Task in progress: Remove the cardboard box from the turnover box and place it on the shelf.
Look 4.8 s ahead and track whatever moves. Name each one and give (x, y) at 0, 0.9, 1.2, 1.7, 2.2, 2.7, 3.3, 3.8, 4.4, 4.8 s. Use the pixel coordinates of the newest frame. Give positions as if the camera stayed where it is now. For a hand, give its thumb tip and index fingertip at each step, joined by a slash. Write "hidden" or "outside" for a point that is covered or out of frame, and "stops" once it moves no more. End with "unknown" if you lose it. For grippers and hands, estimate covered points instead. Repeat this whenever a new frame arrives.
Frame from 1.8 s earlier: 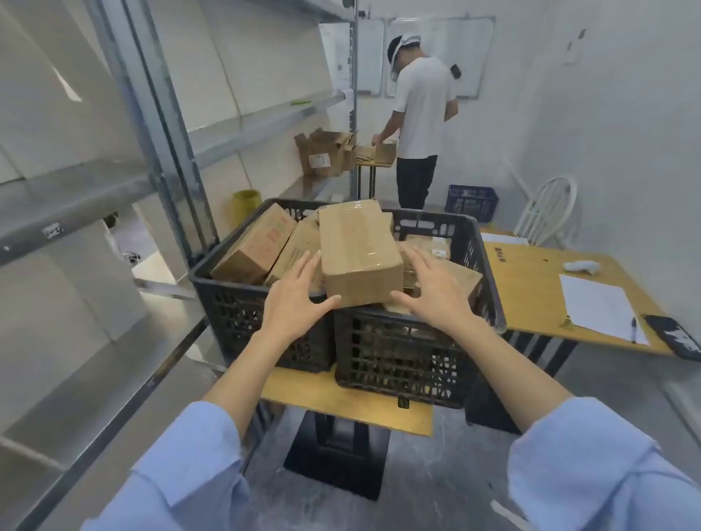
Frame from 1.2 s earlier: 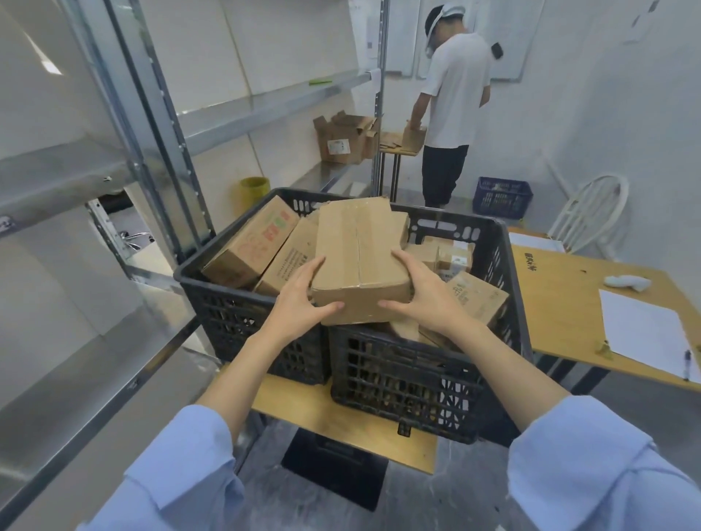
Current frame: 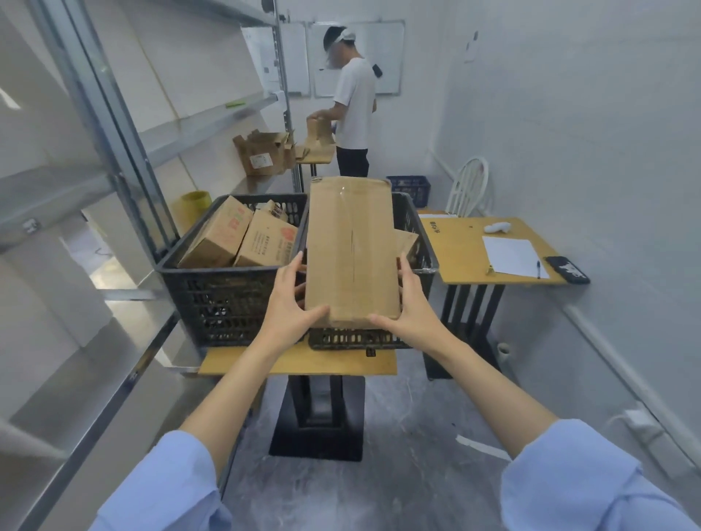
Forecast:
large taped cardboard box marked 7786: (352, 252) (385, 286) (375, 295) (283, 281) (174, 360) outside hidden hidden hidden hidden
left hand: (329, 304)/(301, 252) (361, 302)/(333, 267) (349, 301)/(316, 254) (262, 308)/(225, 287) (148, 415)/(47, 388) outside unknown
right hand: (363, 315)/(400, 251) (403, 306)/(423, 262) (392, 300)/(411, 243) (314, 284)/(320, 271) (215, 350)/(206, 302) outside/(128, 433) outside unknown

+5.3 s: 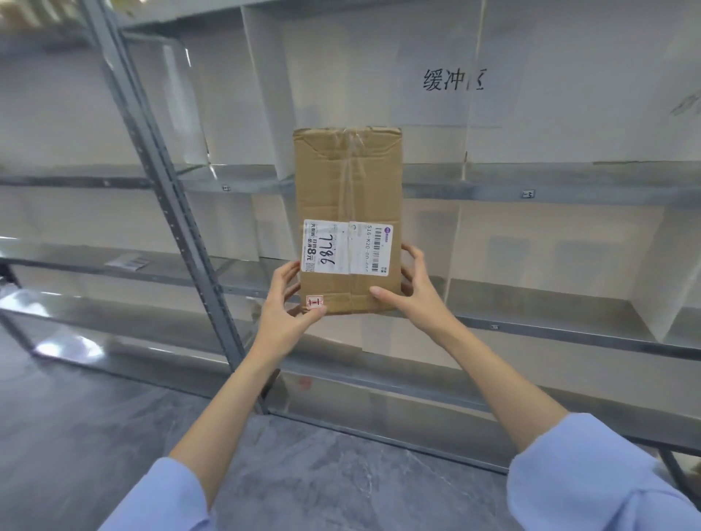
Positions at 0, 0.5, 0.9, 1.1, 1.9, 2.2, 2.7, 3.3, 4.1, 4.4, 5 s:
large taped cardboard box marked 7786: (349, 220) (206, 198) (170, 169) (170, 143) (188, 117) (190, 122) (193, 123) (174, 122) hidden hidden hidden
left hand: (329, 304)/(302, 259) (195, 273)/(171, 237) (163, 233)/(138, 203) (160, 202)/(142, 177) (154, 189)/(145, 169) (158, 189)/(150, 169) (157, 191)/(150, 172) (195, 196)/(196, 177) (384, 243)/(399, 213) (518, 303)/(543, 262) outside
right hand: (370, 289)/(398, 244) (228, 262)/(263, 225) (202, 220)/(224, 196) (198, 188)/(221, 168) (207, 152)/(228, 137) (213, 157)/(232, 140) (216, 162)/(235, 143) (226, 180)/(239, 160) (420, 256)/(459, 227) (594, 348)/(684, 320) outside

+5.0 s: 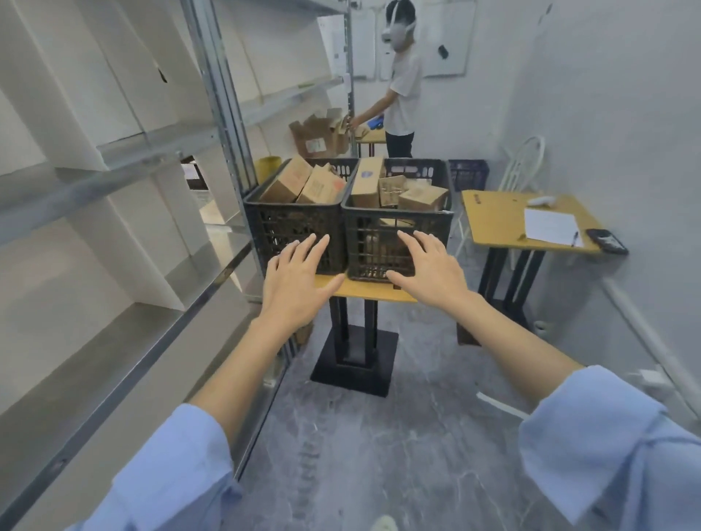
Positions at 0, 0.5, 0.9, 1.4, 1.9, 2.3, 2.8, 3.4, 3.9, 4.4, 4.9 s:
small printed cardboard box marked 1-2: (423, 198) (423, 198) (423, 198) (422, 191) (423, 193) (426, 179) (410, 153) (364, 165) (314, 169) (253, 176) (190, 199)
left hand: (341, 270)/(324, 232) (388, 202)/(379, 181) (409, 191)/(401, 173) (412, 198)/(408, 178) (415, 203)/(413, 183) (417, 189)/(414, 169) (403, 170)/(394, 146) (356, 179)/(337, 148) (314, 193)/(274, 163) (259, 206)/(214, 182) (211, 237)/(152, 218)
right hand: (388, 268)/(402, 229) (422, 206)/(437, 185) (428, 195)/(441, 176) (418, 203)/(434, 181) (417, 205)/(438, 185) (422, 193)/(445, 171) (411, 166)/(432, 146) (373, 175)/(377, 146) (325, 182)/(319, 147) (272, 186)/(259, 169) (221, 224)/(194, 185)

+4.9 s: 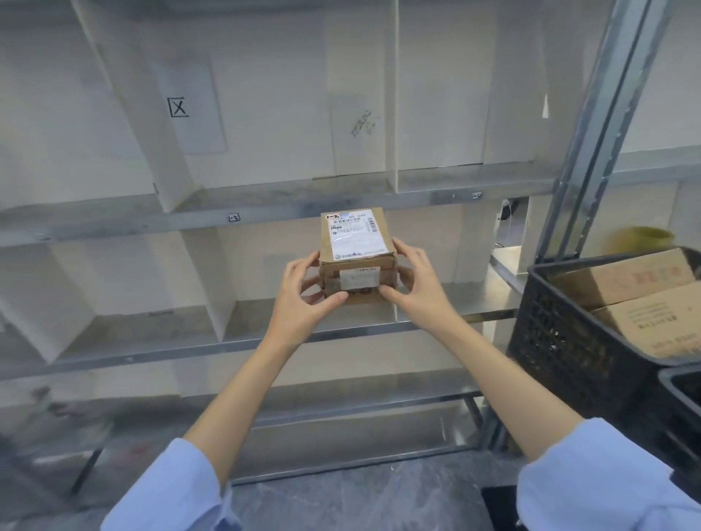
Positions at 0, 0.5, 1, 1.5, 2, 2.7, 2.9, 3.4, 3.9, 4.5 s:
small printed cardboard box marked 1-2: (356, 252) (224, 255) (59, 269) outside outside outside outside outside outside hidden
left hand: (346, 293)/(323, 251) (222, 304)/(186, 255) (66, 320)/(35, 275) outside outside outside outside outside (97, 228)/(106, 200) (315, 319)/(335, 277)
right hand: (377, 287)/(388, 239) (238, 306)/(261, 243) (82, 309)/(108, 247) (3, 315)/(44, 253) outside/(17, 195) (6, 200)/(21, 168) (12, 200)/(29, 171) (19, 200)/(45, 177) (106, 221)/(124, 191) (344, 322)/(386, 281)

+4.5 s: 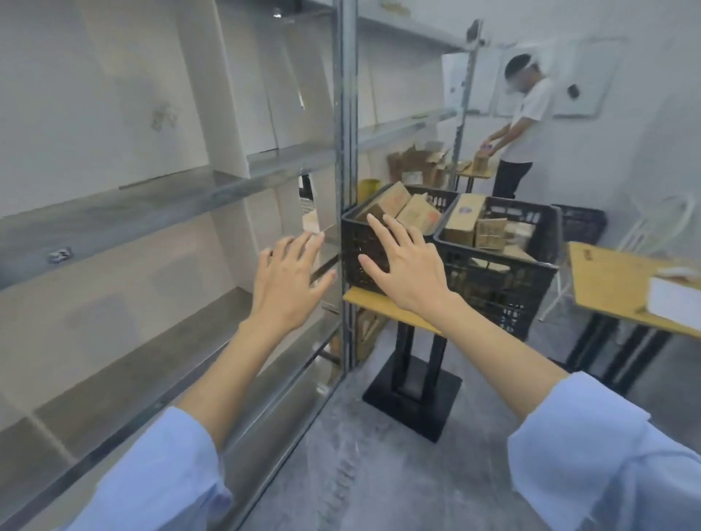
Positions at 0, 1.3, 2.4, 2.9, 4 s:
narrow cardboard box marked 1-1: (491, 233) (491, 233) (504, 228) (506, 226) (418, 181)
left hand: (332, 269)/(319, 235) (481, 221)/(475, 203) (502, 232)/(495, 212) (505, 233)/(498, 214) (436, 193)/(415, 177)
right hand: (364, 253)/(374, 213) (507, 228)/(519, 211) (508, 244)/(513, 227) (507, 240)/(518, 224) (432, 196)/(433, 173)

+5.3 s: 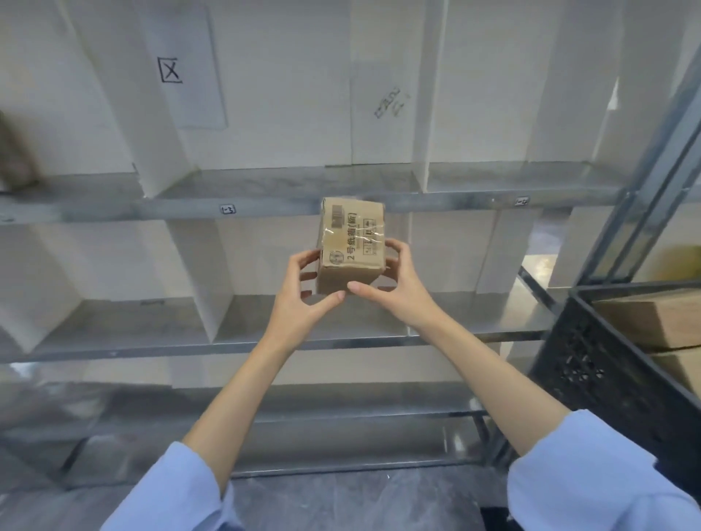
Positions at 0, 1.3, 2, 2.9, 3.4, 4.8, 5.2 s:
narrow cardboard box marked 1-1: (352, 244) (174, 244) (84, 244) outside outside outside outside
left hand: (347, 290)/(320, 250) (193, 314)/(147, 264) (110, 315)/(54, 270) outside outside outside outside
right hand: (348, 285)/(377, 241) (196, 320)/(215, 243) (132, 305)/(133, 240) outside outside outside outside

